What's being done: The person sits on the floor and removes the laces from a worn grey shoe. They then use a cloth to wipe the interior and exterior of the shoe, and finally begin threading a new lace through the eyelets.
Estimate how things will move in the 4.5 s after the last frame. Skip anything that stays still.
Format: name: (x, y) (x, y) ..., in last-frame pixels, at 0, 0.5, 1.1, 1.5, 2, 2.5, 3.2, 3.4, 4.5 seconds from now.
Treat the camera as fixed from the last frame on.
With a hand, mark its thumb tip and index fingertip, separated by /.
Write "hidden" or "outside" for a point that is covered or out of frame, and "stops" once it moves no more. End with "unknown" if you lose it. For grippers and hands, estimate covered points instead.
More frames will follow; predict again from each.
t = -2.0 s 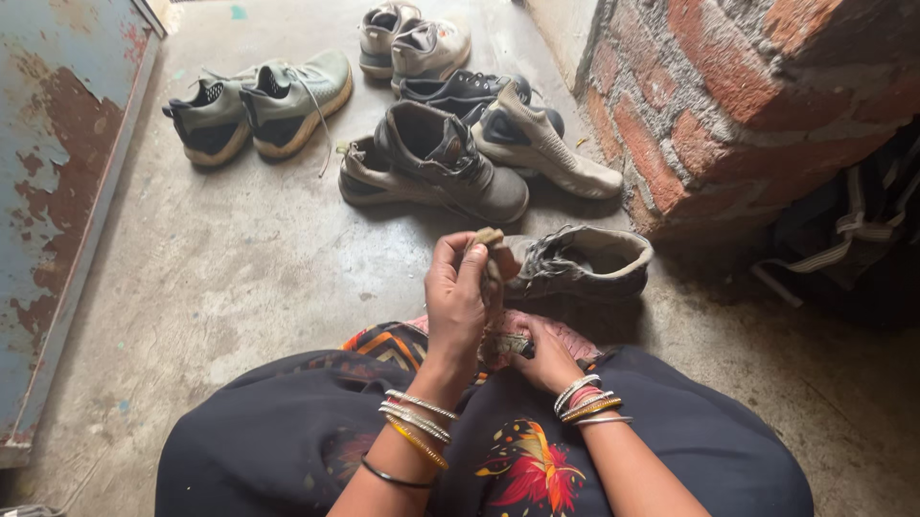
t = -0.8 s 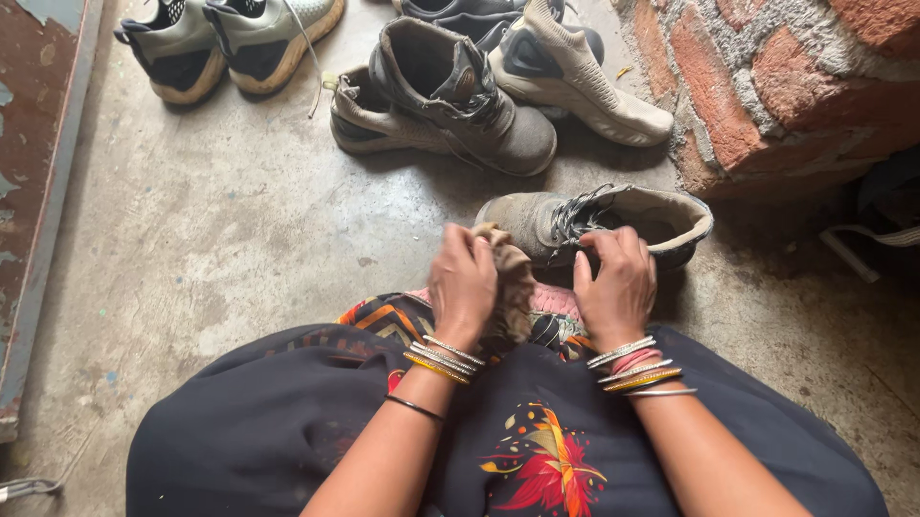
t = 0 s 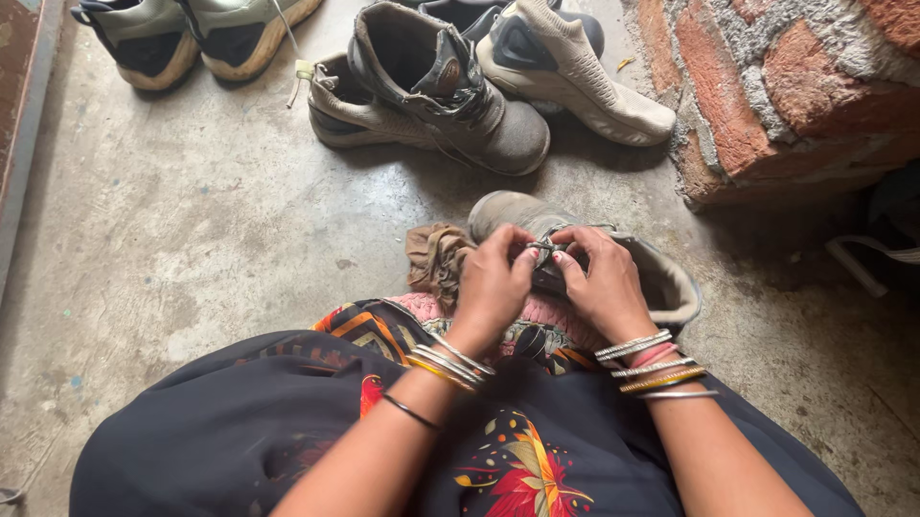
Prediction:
grey speckled shoelace: (546, 251) (543, 250) (538, 265) (549, 256) (551, 247) (552, 246) (563, 251) stops
left hand: (531, 252)/(528, 244) (524, 252)/(525, 248) (518, 236)/(528, 256) (541, 258)/(529, 248) (543, 254)/(534, 245) (542, 253)/(527, 243) (550, 250)/(553, 241) (564, 275)/(571, 260) (525, 261)/(517, 229)
right hand: (561, 258)/(560, 244) (554, 267)/(562, 240) (560, 262)/(552, 251) (562, 248)/(557, 245) (562, 268)/(559, 251) (557, 264)/(565, 254) (573, 271)/(581, 260) (574, 269)/(579, 249) (588, 245)/(595, 240)

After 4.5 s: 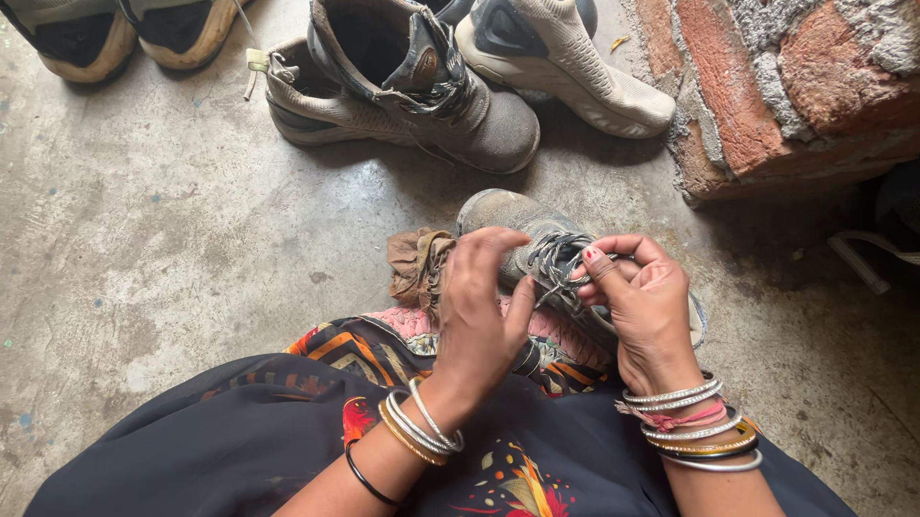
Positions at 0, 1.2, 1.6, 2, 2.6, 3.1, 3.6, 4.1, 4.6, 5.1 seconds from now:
left hand: (523, 282)/(514, 248) (543, 287)/(537, 282) (536, 265)/(532, 264) (542, 283)/(533, 270) (531, 275)/(540, 267) (533, 269)/(536, 267) (543, 273)/(533, 269) (549, 284)/(540, 272) (546, 283)/(535, 270) (540, 281)/(529, 279)
right hand: (587, 256)/(594, 248) (596, 245)/(601, 229) (562, 272)/(563, 265) (562, 283)/(557, 264) (553, 285)/(556, 274) (546, 285)/(558, 278) (558, 281)/(569, 276) (559, 290)/(568, 277) (557, 291)/(564, 276) (553, 291)/(561, 274)

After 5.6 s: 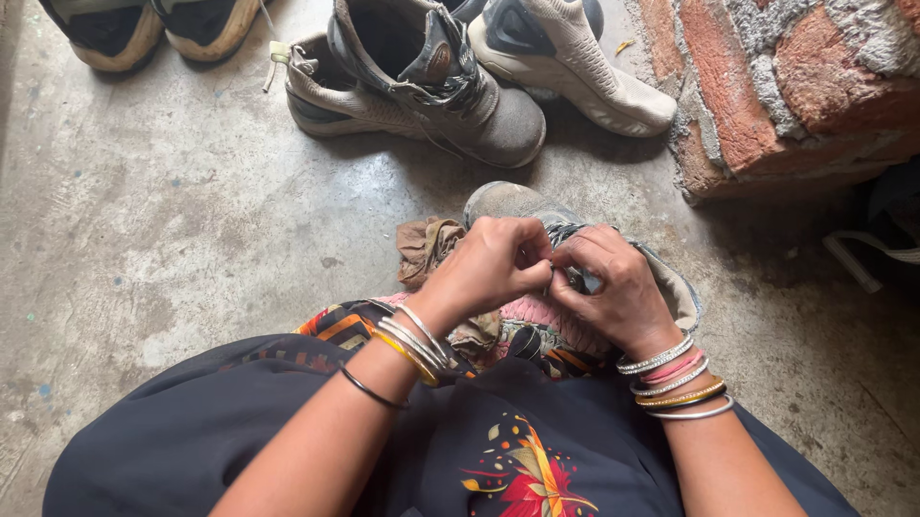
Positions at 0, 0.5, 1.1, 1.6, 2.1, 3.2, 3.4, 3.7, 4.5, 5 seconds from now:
left hand: (542, 267)/(537, 258) (543, 281)/(529, 260) (545, 261)/(544, 248) (557, 267)/(546, 254) (545, 243)/(544, 255) (549, 230)/(544, 256) (523, 231)/(529, 246) (557, 252)/(547, 265) (521, 231)/(524, 249) (481, 228)/(451, 220)
right hand: (556, 274)/(560, 261) (547, 291)/(554, 267) (574, 272)/(584, 261) (572, 279)/(579, 262) (571, 267)/(570, 249) (568, 267)/(568, 267) (565, 254)/(564, 252) (566, 271)/(571, 261) (590, 236)/(587, 234) (578, 252)/(577, 234)

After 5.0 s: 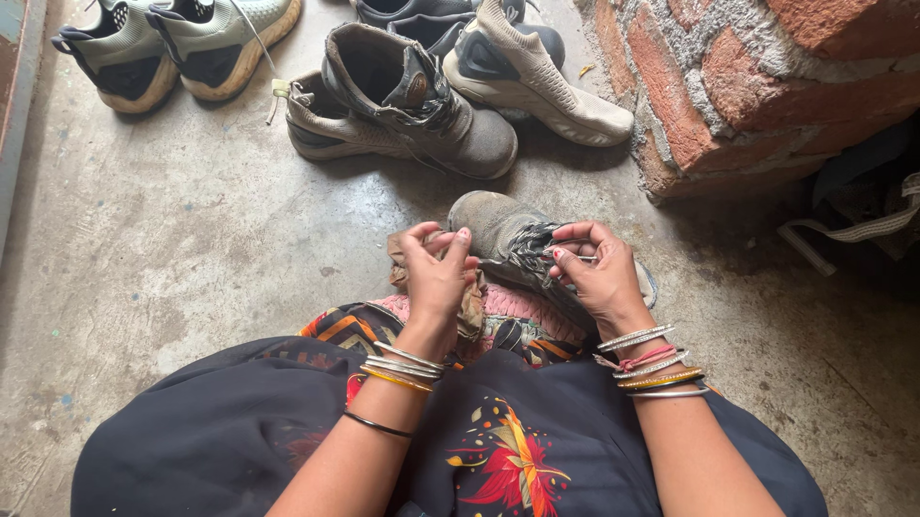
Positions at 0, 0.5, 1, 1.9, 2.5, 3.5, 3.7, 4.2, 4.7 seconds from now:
worn grey shoe: (549, 258) (552, 256) (554, 256) (552, 256) (554, 251) (563, 231) (566, 230) (570, 232) (571, 240)
grey speckled shoelace: (533, 248) (536, 248) (525, 243) (564, 228) (561, 227) (557, 215) (555, 213) (561, 222) (586, 207)
left hand: (465, 232)/(439, 227) (524, 268)/(517, 253) (518, 258)/(506, 235) (533, 249)/(547, 229) (560, 263)/(550, 227) (552, 233)/(550, 224) (555, 259)/(558, 230) (554, 262)/(561, 225) (556, 275)/(570, 245)
right hand: (556, 251)/(555, 236) (554, 251)/(552, 242) (528, 259)/(528, 248) (620, 200)/(615, 186) (599, 230)/(599, 219) (612, 209)/(611, 198) (608, 210)/(607, 192) (572, 222)/(569, 230) (629, 191)/(631, 207)

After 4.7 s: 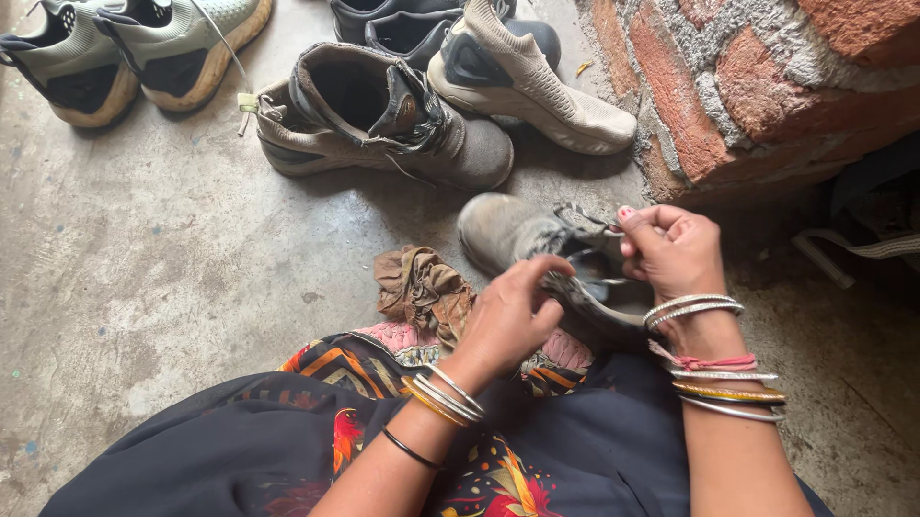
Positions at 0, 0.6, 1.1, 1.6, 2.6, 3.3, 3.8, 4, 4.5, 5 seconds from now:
worn grey shoe: (563, 266) (582, 269) (588, 267) (597, 262) (598, 264) stops
grey speckled shoelace: (578, 228) (586, 260) (626, 241) (615, 234) (600, 262) (564, 264) (573, 272) (572, 277) (576, 265) (580, 263)
left hand: (549, 305)/(563, 272) (534, 268)/(551, 248) (624, 254)/(618, 254) (621, 249)/(609, 251) (610, 277)/(587, 282) (544, 278)/(552, 293) (565, 299)/(556, 292) (567, 299)/(559, 293) (573, 293)/(568, 282) (576, 294)/(566, 289)
right hand: (624, 213)/(625, 228) (651, 219)/(645, 188) (647, 221)/(627, 194) (631, 267)/(630, 225) (621, 282)/(619, 267) (573, 305)/(569, 281) (576, 297)/(582, 289) (574, 297)/(577, 285) (580, 287)/(574, 295) (582, 287)/(583, 280)

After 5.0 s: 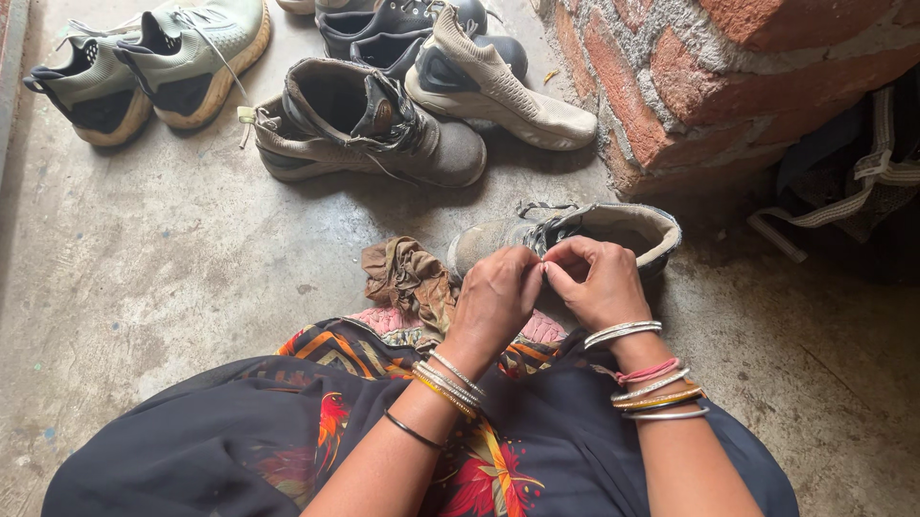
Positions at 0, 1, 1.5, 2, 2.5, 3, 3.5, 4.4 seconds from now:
grey speckled shoelace: (543, 241) (546, 250) (551, 252) (550, 254) (556, 253) (563, 244) (568, 251) (561, 247)
left hand: (539, 268)/(531, 265) (536, 263)/(536, 255) (554, 285)/(535, 267) (540, 270)/(531, 267) (524, 238)/(524, 235) (551, 246)/(547, 216) (552, 274)/(548, 259) (557, 290)/(546, 281)
right hand: (547, 263)/(550, 259) (553, 263)/(554, 259) (554, 275)/(557, 270) (565, 258)/(563, 258) (609, 229)/(608, 227) (577, 244)/(583, 217) (584, 244)/(591, 226) (571, 262)/(592, 224)

